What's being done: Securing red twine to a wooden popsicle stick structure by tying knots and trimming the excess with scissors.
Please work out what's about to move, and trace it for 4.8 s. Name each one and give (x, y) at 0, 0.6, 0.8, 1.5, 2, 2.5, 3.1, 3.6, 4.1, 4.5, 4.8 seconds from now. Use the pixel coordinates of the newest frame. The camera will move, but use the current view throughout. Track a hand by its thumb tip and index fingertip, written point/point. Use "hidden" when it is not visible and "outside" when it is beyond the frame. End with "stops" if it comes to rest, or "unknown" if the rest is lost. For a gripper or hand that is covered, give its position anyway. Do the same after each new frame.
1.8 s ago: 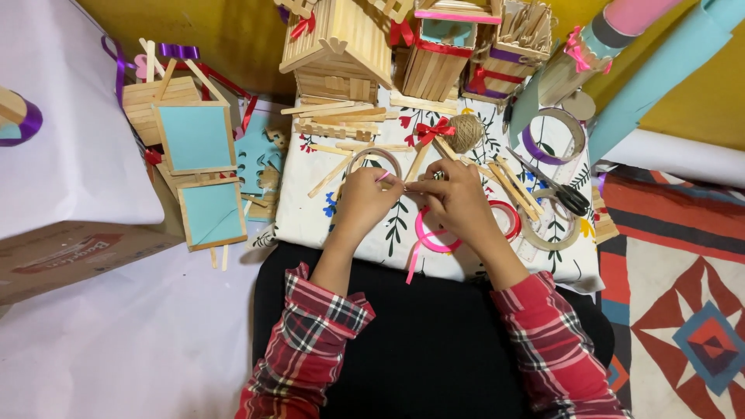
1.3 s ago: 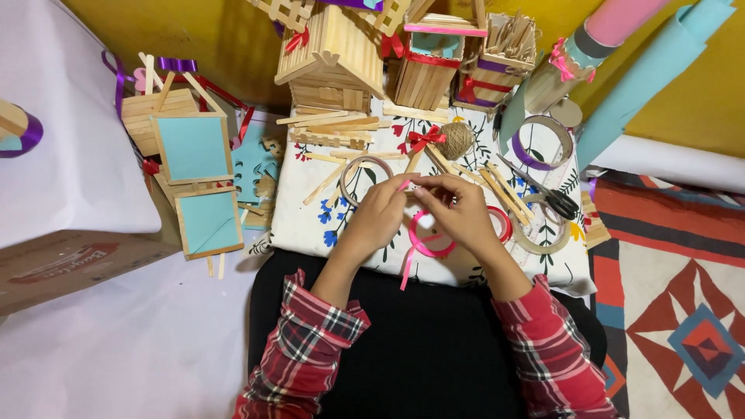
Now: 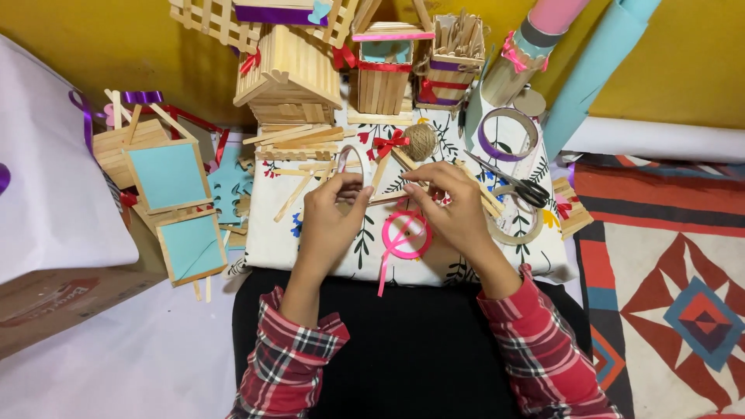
thin white tape roll: (349, 172) (391, 183) (391, 187) (380, 183) (362, 195) (368, 200) (368, 199) (369, 197) (377, 202) (365, 192) (326, 184)
black-handled scissors: (516, 184) (516, 184) (506, 174) (500, 173) (433, 198) (431, 201) (437, 199) (495, 194) (493, 201) stops
left hand: (369, 192)/(365, 182) (399, 207)/(396, 177) (403, 210)/(400, 185) (383, 203)/(380, 173) (373, 197)/(373, 172) (376, 204)/(379, 180) (376, 208)/(380, 185) (375, 212)/(382, 181) (387, 216)/(398, 189) (373, 205)/(377, 164) (365, 199)/(368, 180)
right hand: (405, 185)/(403, 174) (411, 183)/(414, 150) (515, 183)/(514, 170) (506, 197)/(507, 181) (459, 224)/(468, 208) (461, 223)/(469, 209) (466, 220)/(464, 196) (526, 209)/(537, 207) (411, 195)/(410, 186) (421, 179)/(421, 180) (437, 184)/(435, 179)

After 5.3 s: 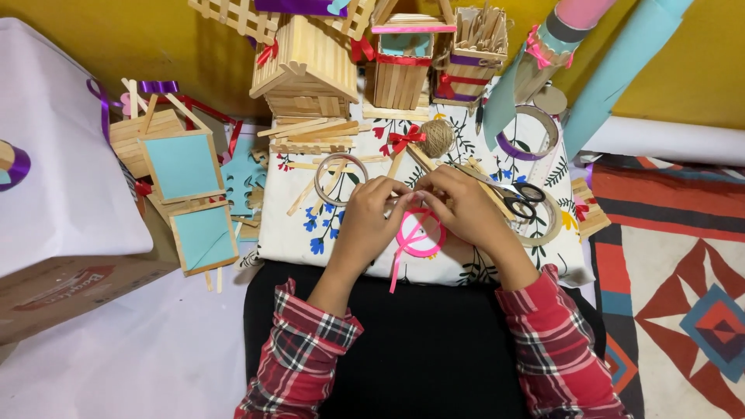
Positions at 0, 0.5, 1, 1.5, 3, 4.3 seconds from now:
left hand: (411, 197)/(410, 195) (416, 199)/(417, 197) (428, 212)/(436, 181) (419, 204)/(422, 186) (443, 224)/(441, 191) (444, 226)/(439, 191)
right hand: (424, 200)/(420, 191) (427, 197)/(425, 190) (449, 182)/(449, 178) (460, 190)/(460, 193) (459, 194)/(459, 197) (451, 195)/(454, 193)

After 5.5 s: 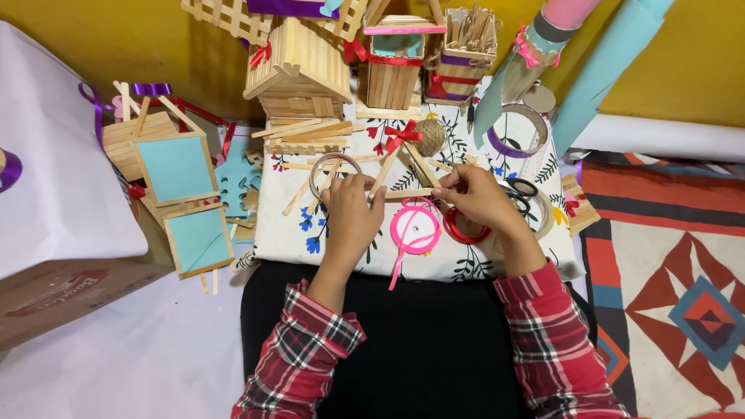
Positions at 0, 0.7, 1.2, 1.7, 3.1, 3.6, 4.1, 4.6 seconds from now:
popsicle stick triangle with red bow: (406, 171) (395, 188) (391, 189) (391, 190) (384, 167) stops
left hand: (384, 188)/(374, 186) (371, 170)/(367, 166) (365, 181)/(359, 182) (372, 182)/(365, 161) (415, 195)/(400, 170) stops
right hand: (440, 197)/(443, 190) (441, 187)/(435, 175) (432, 192)/(428, 184) (431, 191)/(428, 182) (421, 182)/(423, 165) (427, 183)/(428, 169) stops

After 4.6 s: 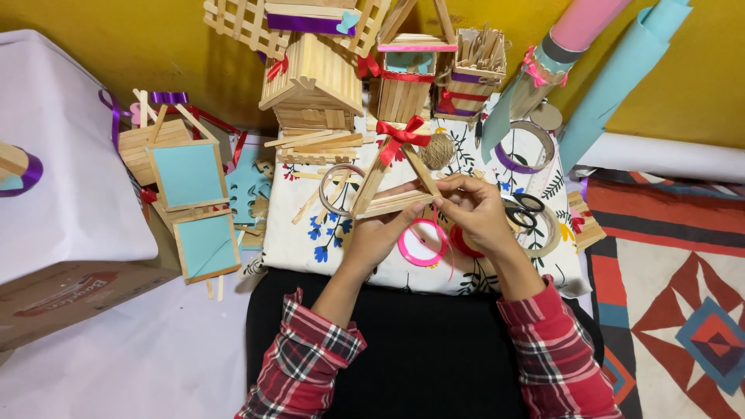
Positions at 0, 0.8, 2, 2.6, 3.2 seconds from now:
right hand: (433, 200)/(436, 184) (434, 203)/(436, 186) (434, 192)/(431, 196) stops

